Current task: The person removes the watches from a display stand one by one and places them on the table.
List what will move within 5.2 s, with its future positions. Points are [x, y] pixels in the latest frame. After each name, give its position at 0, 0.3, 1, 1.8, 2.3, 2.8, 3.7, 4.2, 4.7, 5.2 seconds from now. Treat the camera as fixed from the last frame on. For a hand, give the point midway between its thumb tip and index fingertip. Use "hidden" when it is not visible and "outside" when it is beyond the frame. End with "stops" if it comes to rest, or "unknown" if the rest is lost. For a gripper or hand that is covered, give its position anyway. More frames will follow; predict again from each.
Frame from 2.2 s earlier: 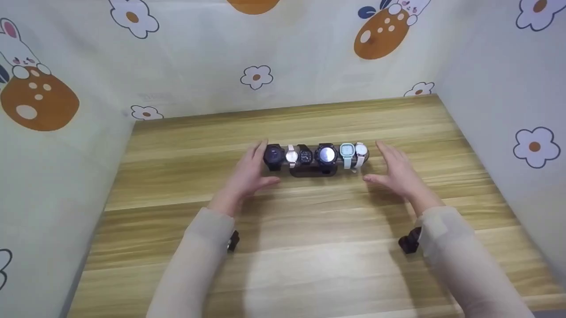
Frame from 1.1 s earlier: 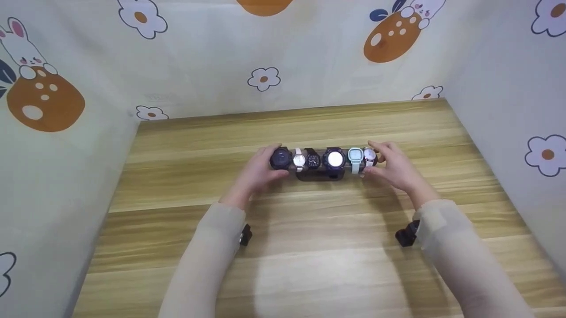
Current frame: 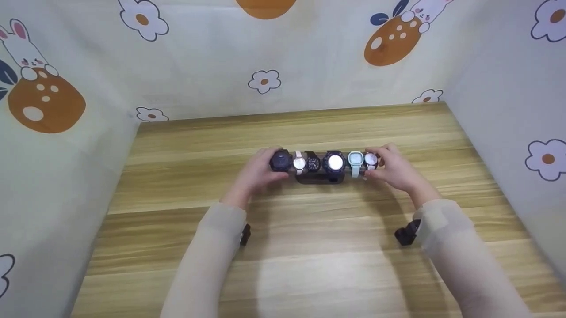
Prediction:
white-strap watch with round rose-gold case: [371, 161] [371, 160] [379, 162] [377, 170] [365, 185] [363, 190] [357, 196] stops
right hand: [362, 163] [363, 164] [369, 166] [372, 172] [361, 185] [360, 192] [357, 200] [362, 191] [370, 169] [361, 163]

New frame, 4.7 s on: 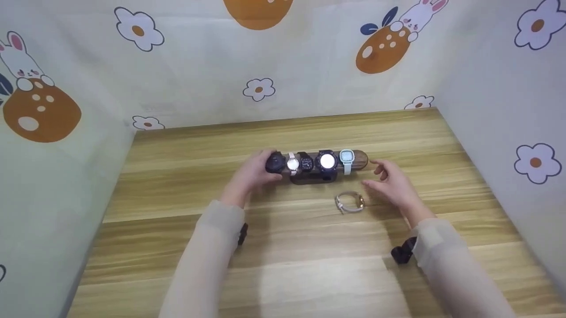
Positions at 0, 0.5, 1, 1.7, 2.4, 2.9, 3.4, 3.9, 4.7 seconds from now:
mint green square digital watch: [347, 158] [347, 158] [347, 158] [346, 158] [348, 158] [355, 159] [361, 158] [364, 158] [371, 167]
right hand: [363, 175] [354, 169] [348, 165] [342, 162] [343, 161] [350, 163] [357, 163] [358, 162] [366, 170]

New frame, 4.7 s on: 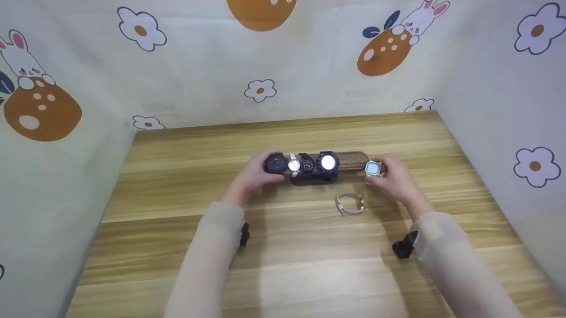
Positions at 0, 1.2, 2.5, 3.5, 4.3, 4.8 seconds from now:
mint green square digital watch: [372, 169] [343, 186] [322, 206] stops
right hand: [366, 172] [338, 189] [323, 207] [326, 209] [334, 186] [334, 171]

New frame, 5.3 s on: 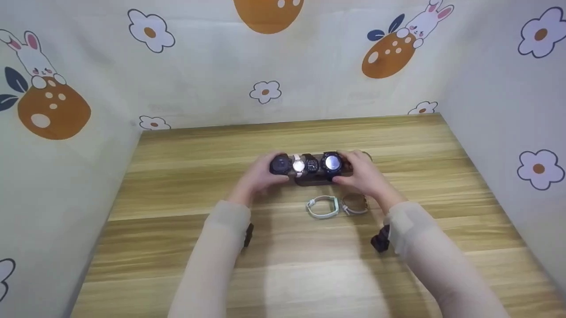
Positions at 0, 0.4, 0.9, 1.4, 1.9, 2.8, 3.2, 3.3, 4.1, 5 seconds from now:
chunky black sports watch with reflective face: [333, 163] [332, 163] [331, 163] [334, 164] [345, 164] [360, 163] [365, 163] [365, 163] [367, 162] [377, 171]
right hand: [333, 167] [331, 166] [324, 165] [328, 166] [340, 165] [356, 165] [360, 165] [359, 165] [361, 163] [370, 173]

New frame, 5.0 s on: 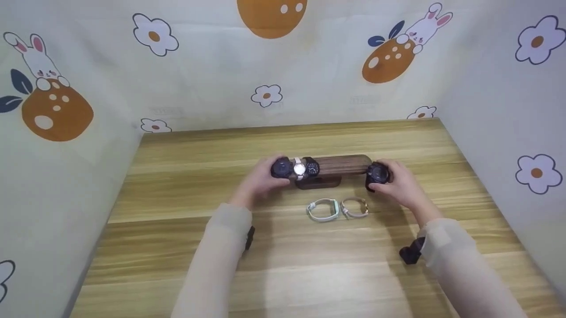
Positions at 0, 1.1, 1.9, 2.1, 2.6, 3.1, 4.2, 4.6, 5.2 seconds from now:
chunky black sports watch with reflective face: [378, 175] [366, 180] [325, 192] [317, 196] [307, 201] [301, 206] [296, 211] stops
right hand: [371, 176] [359, 180] [322, 194] [314, 198] [304, 202] [297, 208] [296, 211] [296, 212] [303, 202]

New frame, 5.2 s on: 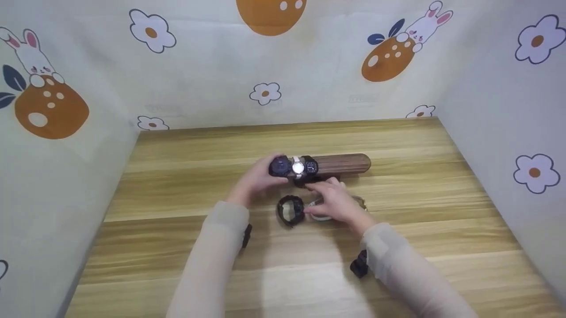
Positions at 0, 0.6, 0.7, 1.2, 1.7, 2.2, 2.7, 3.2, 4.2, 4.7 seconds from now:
black round watch with dark face: [280, 166] [280, 166] [280, 166] [280, 166] [280, 166] [280, 166] [280, 166] [277, 166] [268, 171] [265, 179]
left hand: [284, 170] [283, 169] [283, 169] [283, 170] [282, 170] [282, 170] [281, 171] [278, 170] [266, 174] [263, 182]
right hand: [302, 201] [320, 184] [323, 181] [336, 170] [342, 165] stops

